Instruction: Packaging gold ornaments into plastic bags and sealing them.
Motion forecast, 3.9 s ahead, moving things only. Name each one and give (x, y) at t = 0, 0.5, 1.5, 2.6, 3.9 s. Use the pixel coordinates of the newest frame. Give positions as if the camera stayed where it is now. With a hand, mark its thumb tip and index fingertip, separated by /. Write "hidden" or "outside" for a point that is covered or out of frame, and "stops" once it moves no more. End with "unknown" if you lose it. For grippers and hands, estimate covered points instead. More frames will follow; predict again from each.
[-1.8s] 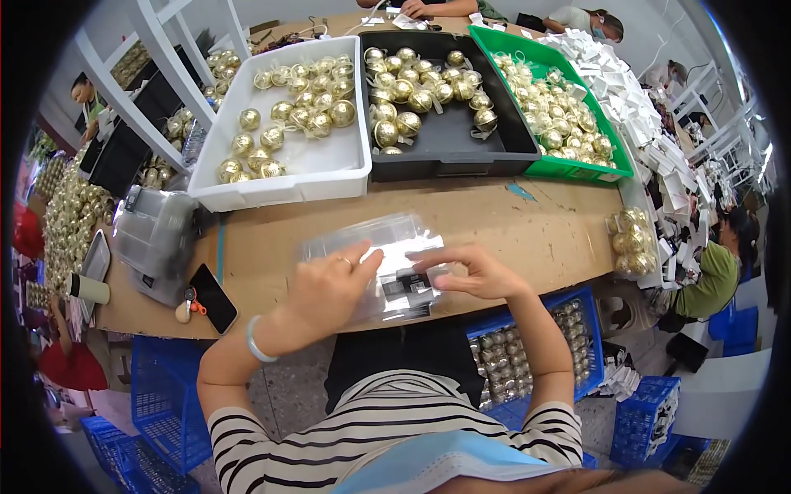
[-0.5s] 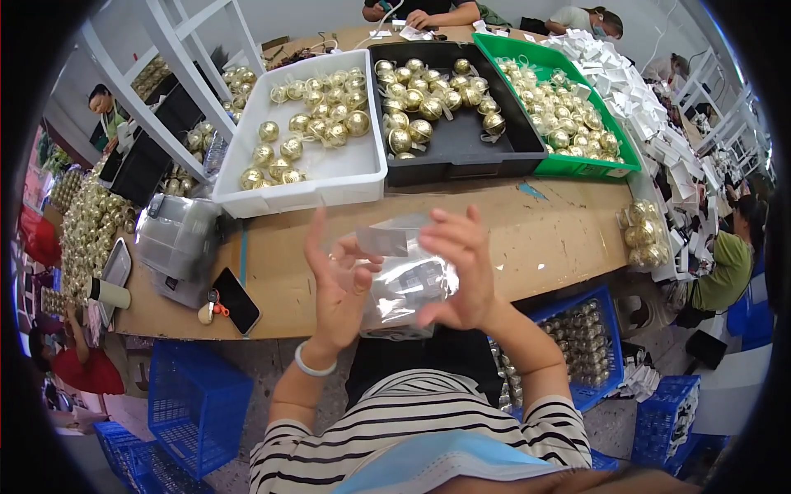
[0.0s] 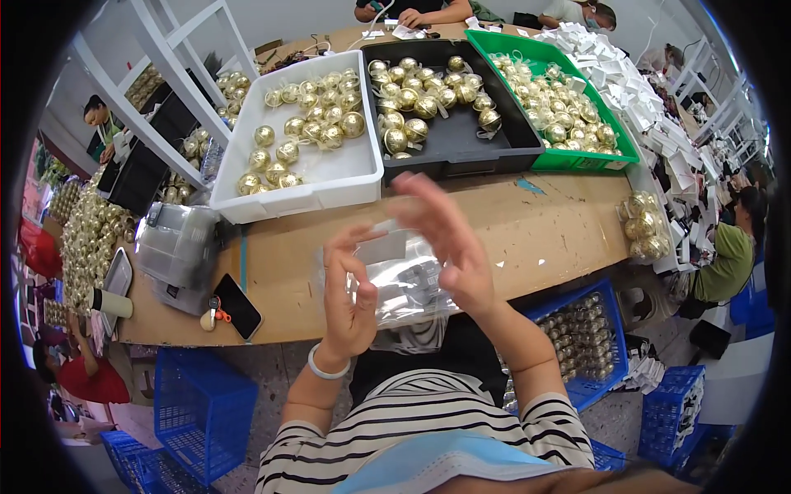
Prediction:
clear plastic package with black label: (395, 278) (387, 287) (393, 295) (383, 288) (409, 266)
gold ball ornament: (289, 183) (289, 183) (289, 183) (289, 183) (500, 215)
left hand: (368, 280)/(364, 275) (364, 313)/(352, 275) (414, 364)/(343, 317) (420, 343)/(365, 328) (401, 304)/(400, 264)
right hand: (441, 274)/(420, 201) (424, 319)/(406, 277) (413, 315)/(413, 291) (415, 312)/(392, 281) (492, 240)/(506, 191)

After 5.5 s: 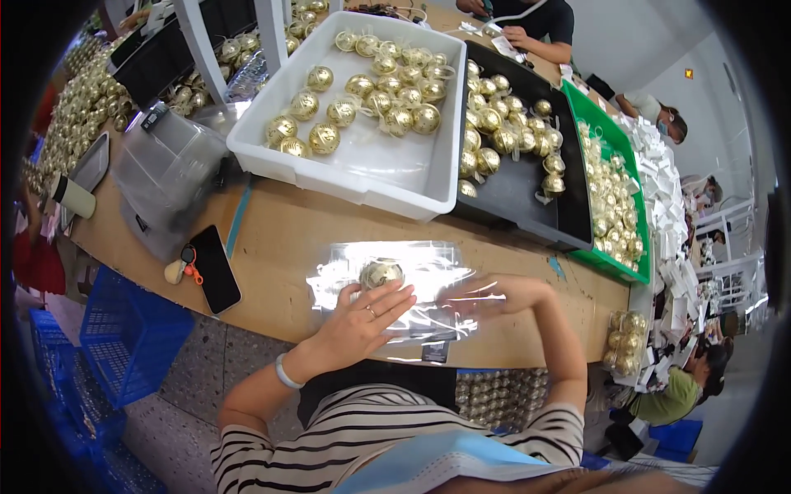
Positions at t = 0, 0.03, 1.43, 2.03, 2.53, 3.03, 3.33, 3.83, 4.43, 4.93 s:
clear plastic package with black label: (402, 294) (402, 291) (420, 296) (412, 294) (409, 290) (420, 297) (426, 300) (436, 299) (426, 295) (424, 288)
gold ball ornament: (398, 120) (398, 120) (457, 310) (382, 312) (377, 310) (390, 313) (397, 317) (408, 304) (398, 307) hidden
gold ball ornament: (487, 161) (487, 161) (487, 161) (487, 161) (487, 161) (487, 161) (510, 168) (523, 285) (445, 288) (421, 271)
left hand: (386, 336)/(410, 300) (387, 336)/(410, 300) (385, 330)/(400, 283) (391, 333)/(408, 288) unknown
right hand: (465, 309)/(450, 295) (489, 307)/(477, 300) (454, 327)/(453, 283) (402, 307)/(398, 283) (400, 282)/(398, 263) (513, 180)/(512, 157) (512, 174)/(510, 149) (511, 291)/(536, 269) (451, 307)/(450, 271) (440, 295)/(440, 262)

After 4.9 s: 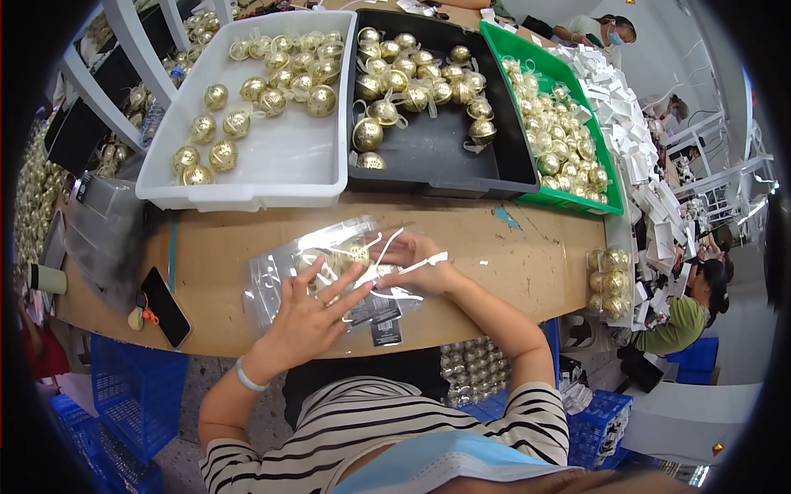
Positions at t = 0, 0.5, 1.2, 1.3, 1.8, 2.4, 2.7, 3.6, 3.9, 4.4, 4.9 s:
gold ball ornament: (415, 96) (415, 96) (481, 235) (455, 247) (408, 287) (353, 299) (356, 291) (365, 293) (358, 293) (361, 296) (368, 292)
gold ball ornament: hidden hidden hidden hidden hidden hidden (564, 179) (389, 249) (383, 254) (387, 256) (393, 247)
gold ball ornament: hidden hidden hidden hidden hidden (554, 161) (554, 161) (554, 161) (554, 161) (554, 165) (476, 249)
left hand: (339, 321)/(371, 288) (342, 320)/(371, 285) (341, 317)/(369, 278) (341, 317)/(366, 274) (331, 320)/(355, 274) (340, 328)/(365, 292) (364, 321)/(368, 293) (368, 316)/(390, 274) (363, 316)/(386, 279) (367, 319)/(389, 282) (367, 307)/(390, 252)
right hand: (377, 278)/(372, 242) (437, 111)/(452, 128) (471, 249)/(485, 214) (458, 262)/(467, 230) (428, 298)/(403, 265) (400, 304)/(379, 278) (549, 169)/(560, 186) (405, 274)/(401, 238) (517, 193)/(520, 185) (549, 173)/(561, 149) (459, 266)/(487, 234)

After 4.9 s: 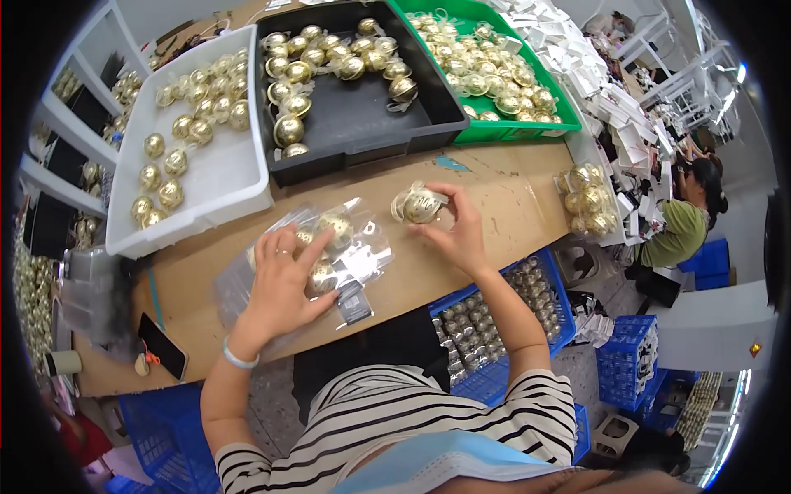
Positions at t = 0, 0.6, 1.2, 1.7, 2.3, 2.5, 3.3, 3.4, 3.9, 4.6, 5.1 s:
clear plastic package with black label: (319, 256) (301, 259) (273, 321) (284, 313) (277, 317) (280, 326) (278, 347) (284, 338) (260, 336) (288, 357) (378, 316)
gold ball ornament: (321, 277) (302, 281) hidden hidden hidden hidden hidden hidden hidden hidden hidden
gold ball ornament: (334, 227) (308, 217) (260, 300) (268, 303) (261, 311) (267, 318) (272, 334) (279, 326) (241, 329) (252, 322) hidden
gold ball ornament: (421, 205) (332, 253) (304, 314) (318, 297) (302, 299) (307, 307) (302, 323) (305, 319) (289, 303) (285, 361) hidden
left hand: (329, 292)/(330, 232) (328, 298)/(298, 228) (298, 342)/(240, 289) (308, 321)/(263, 307) (304, 336)/(254, 316) (291, 342)/(228, 324) (264, 332)/(239, 339) (266, 325)/(242, 328) (250, 337)/(226, 386) (275, 380)/(250, 394) (354, 282)/(333, 251)
right hand: (412, 227)/(429, 187) (366, 257)/(347, 230) (333, 348)/(306, 322) (291, 262)/(277, 246) (321, 309)/(296, 272) (328, 322)/(310, 296) (324, 340)/(306, 316) (324, 330)/(314, 318) (305, 325)/(301, 311) (309, 338)/(279, 301) (379, 323)/(394, 257)

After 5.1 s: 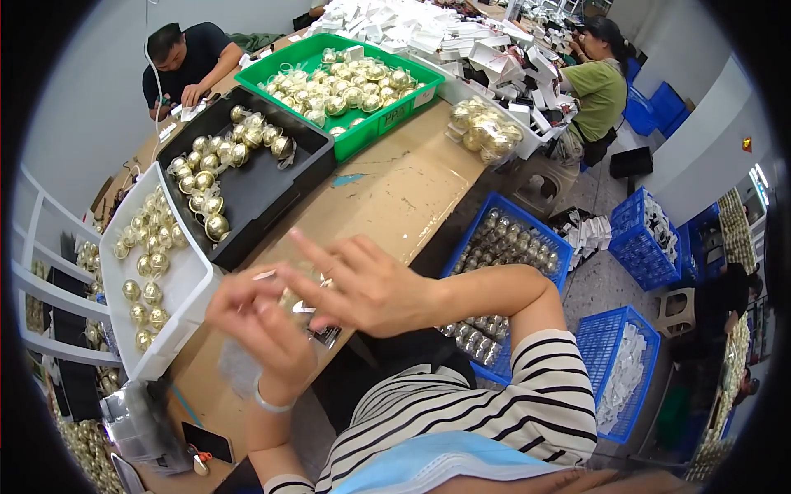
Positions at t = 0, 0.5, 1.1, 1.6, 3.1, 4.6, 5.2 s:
clear plastic package with black label: (294, 303) (487, 117) stops
clear plastic package with black label: hidden (288, 332) (268, 331) (283, 335) (242, 350) (244, 364) (222, 356)
left hand: (273, 290)/(247, 274) (268, 338)/(232, 313) (239, 324)/(228, 319) (288, 356)/(275, 331) (249, 368)/(233, 363) (276, 410)/(225, 395) (290, 378)/(251, 396)
right hand: (321, 317)/(288, 259) (524, 107)/(515, 113) (289, 303)/(280, 268) (318, 337)/(310, 341) (262, 354)/(232, 280) (261, 371)/(256, 356) (261, 351)/(261, 351)

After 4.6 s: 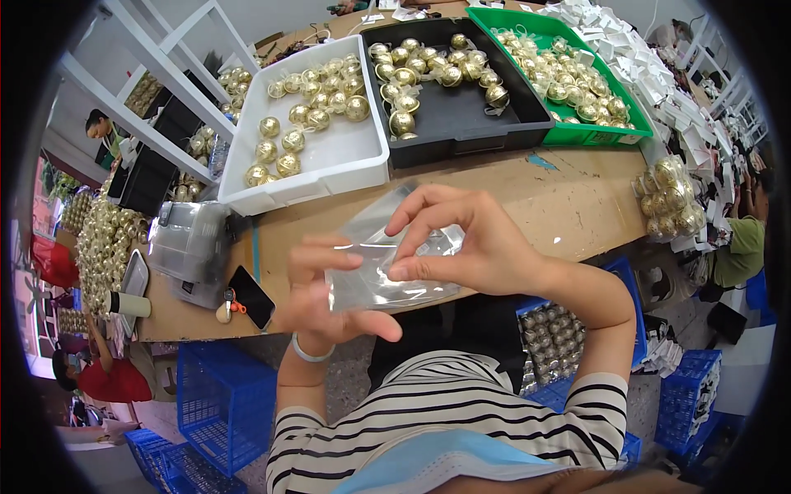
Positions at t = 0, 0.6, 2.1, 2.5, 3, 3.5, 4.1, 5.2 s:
clear plastic package with black label: (393, 266) (367, 243) (388, 257) (403, 255) (403, 246) stops
gold ball ornament: (288, 164) (288, 164) (295, 167) (391, 152) (505, 216) (473, 228) (375, 244) (376, 244)
gold ball ornament: (356, 109) (356, 109) (356, 109) (356, 109) (356, 109) (356, 109) (356, 109) (425, 136)
left hand: (397, 330)/(350, 284) (415, 303)/(372, 299) (354, 270)/(324, 263) (406, 293)/(408, 251) (407, 283)/(393, 242) (395, 285)/(376, 236) (399, 288)/(394, 237) (400, 292)/(395, 246)
right hand: (402, 282)/(406, 264) (416, 263)/(416, 263) (304, 177)/(281, 172) (376, 173)/(361, 135) (493, 228)/(503, 196) (475, 245)/(468, 209) (396, 239)/(394, 231) (443, 138)/(421, 119)

